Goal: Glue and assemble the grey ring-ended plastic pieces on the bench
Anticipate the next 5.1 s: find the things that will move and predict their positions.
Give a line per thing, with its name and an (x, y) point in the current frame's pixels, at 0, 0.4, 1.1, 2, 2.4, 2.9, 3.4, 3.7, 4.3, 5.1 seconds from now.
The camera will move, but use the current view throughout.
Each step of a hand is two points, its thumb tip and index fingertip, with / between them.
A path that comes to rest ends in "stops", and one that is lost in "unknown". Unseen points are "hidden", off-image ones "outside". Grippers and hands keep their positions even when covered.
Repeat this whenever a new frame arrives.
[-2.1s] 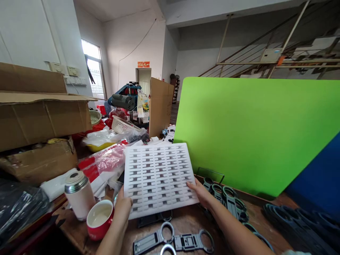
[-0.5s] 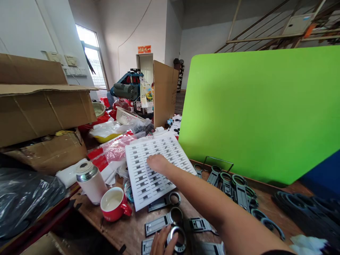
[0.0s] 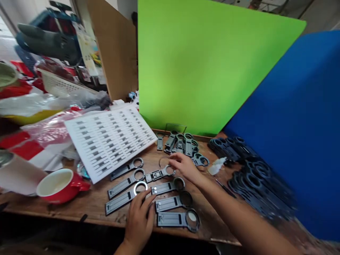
grey ring-ended plastic piece: (174, 203) (180, 200) (181, 200) (175, 202) stops
left hand: (150, 203)/(156, 193) (177, 205)/(179, 202) (176, 206)/(187, 204) (185, 215)/(187, 199) (169, 201)/(174, 188) (140, 198)/(143, 188) (135, 199)/(137, 188) (154, 216)/(158, 215) (182, 226)/(184, 222) (186, 231)/(195, 223)
right hand: (169, 160)/(168, 158) (193, 195)/(193, 196) (199, 204)/(190, 197) (201, 209)/(189, 201) (188, 191)/(180, 186) (114, 150)/(115, 151) (112, 155)/(115, 157) (153, 215)/(149, 210) (200, 213)/(195, 213) (207, 241)/(198, 224)

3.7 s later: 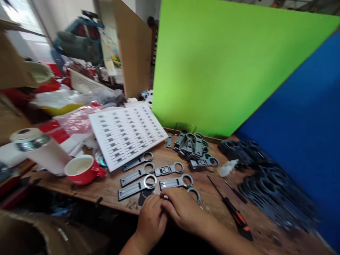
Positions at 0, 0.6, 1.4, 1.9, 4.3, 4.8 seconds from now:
left hand: (165, 206)/(168, 206) (190, 221)/(192, 218) (194, 227)/(203, 222) (190, 231)/(204, 220) (180, 135)/(173, 125) (180, 136)/(171, 127)
right hand: (165, 204)/(161, 200) (209, 212)/(204, 211) (215, 240)/(207, 222) (209, 223)/(202, 213) unknown

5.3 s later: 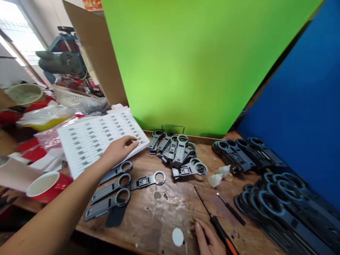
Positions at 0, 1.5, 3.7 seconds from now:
grey ring-ended plastic piece: (115, 173) (115, 173) (156, 134)
left hand: (138, 144)/(136, 142) (113, 179)/(116, 168) (158, 140)/(154, 132)

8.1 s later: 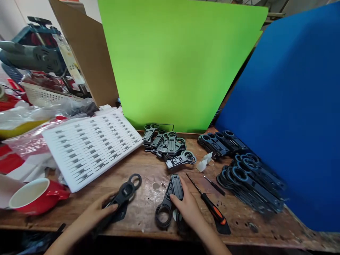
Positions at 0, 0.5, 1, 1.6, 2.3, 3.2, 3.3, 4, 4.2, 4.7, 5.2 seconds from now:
grey ring-ended plastic piece: (167, 203) (150, 228) (143, 209) (144, 219) (124, 204) (144, 202) (144, 202) (145, 190) stops
grey ring-ended plastic piece: (178, 198) (167, 213) (184, 208) (184, 208) (184, 208) (184, 208) (184, 208) (180, 200) (184, 198) (146, 215) (132, 210)
grey ring-ended plastic piece: (115, 206) (111, 194) stops
grey ring-ended plastic piece: (125, 195) (121, 183) stops
left hand: (117, 204)/(121, 191) (161, 209)/(164, 202) (134, 199)/(140, 191) (141, 208)/(152, 213) (126, 197)/(134, 197) (140, 203)/(144, 194) (140, 203)/(145, 192) (143, 190)/(144, 185) (150, 190)/(151, 188) (143, 209)/(149, 207) (132, 201)/(140, 205)
right hand: (173, 194)/(177, 175) (162, 221)/(159, 191) (160, 211)/(159, 198) (150, 195)/(145, 190) (140, 236)/(139, 238) (160, 205)/(158, 210) (153, 210)/(154, 214) (176, 198)/(179, 189) (178, 198)/(179, 189) (149, 240)/(148, 214) (143, 245)/(141, 241)

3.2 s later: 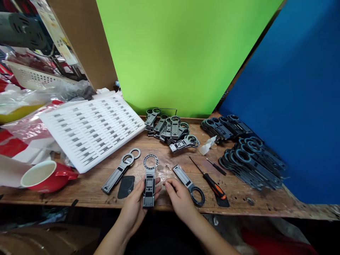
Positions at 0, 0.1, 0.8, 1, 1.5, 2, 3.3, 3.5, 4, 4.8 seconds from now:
grey ring-ended plastic piece: (150, 181) (150, 181) (149, 171) stops
grey ring-ended plastic piece: (188, 185) (188, 185) (184, 179) (188, 177) (153, 191) (139, 188) (158, 184) (160, 187) (159, 185) (154, 185)
left hand: (147, 182)/(149, 174) (146, 181)/(150, 173) (148, 171)/(149, 166) (155, 170)/(155, 168) (149, 186)/(155, 185) (139, 180)/(146, 183) (157, 196)/(157, 183) (159, 197)/(158, 185) (155, 189)/(160, 183) (148, 186)/(152, 181)
right hand: (165, 184)/(163, 188) (159, 188)/(160, 191) (180, 177)/(182, 169) (182, 177)/(183, 170) (156, 212)/(154, 191) (152, 216)/(149, 213) (160, 189)/(159, 193) (165, 182)/(161, 183) (167, 179)/(164, 178) (158, 196)/(154, 192)

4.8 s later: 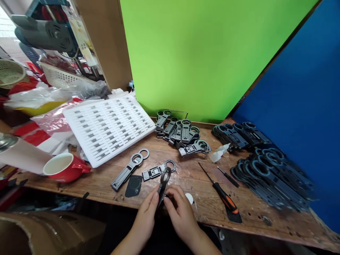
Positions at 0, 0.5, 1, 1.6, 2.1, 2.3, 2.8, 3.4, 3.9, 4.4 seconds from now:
grey ring-ended plastic piece: (163, 188) (164, 192) (168, 195) (165, 191) stops
grey ring-ended plastic piece: (126, 172) (126, 172) (126, 172) (133, 166) (163, 171) (177, 169) (184, 175) (196, 180) stops
grey ring-ended plastic piece: (135, 164) (135, 164) (135, 164) (129, 174) (153, 179) (148, 180) (141, 183) (152, 194) (156, 196) (158, 202)
left hand: (157, 189)/(160, 183) (165, 205)/(167, 187) (163, 200)/(168, 188) (129, 174)/(135, 174) (155, 187)/(154, 181) (149, 182)/(150, 180) (140, 178)/(145, 180) (150, 182)/(162, 180) (154, 188)/(164, 186) (156, 191)/(164, 191)
right hand: (166, 200)/(163, 196) (168, 200)/(168, 199) (187, 177)/(188, 174) (179, 184)/(177, 181) (155, 183)/(155, 179) (171, 175)/(168, 174) (192, 172)/(176, 178) (177, 192)/(173, 186) (163, 195)/(160, 197) (166, 206)/(163, 206)

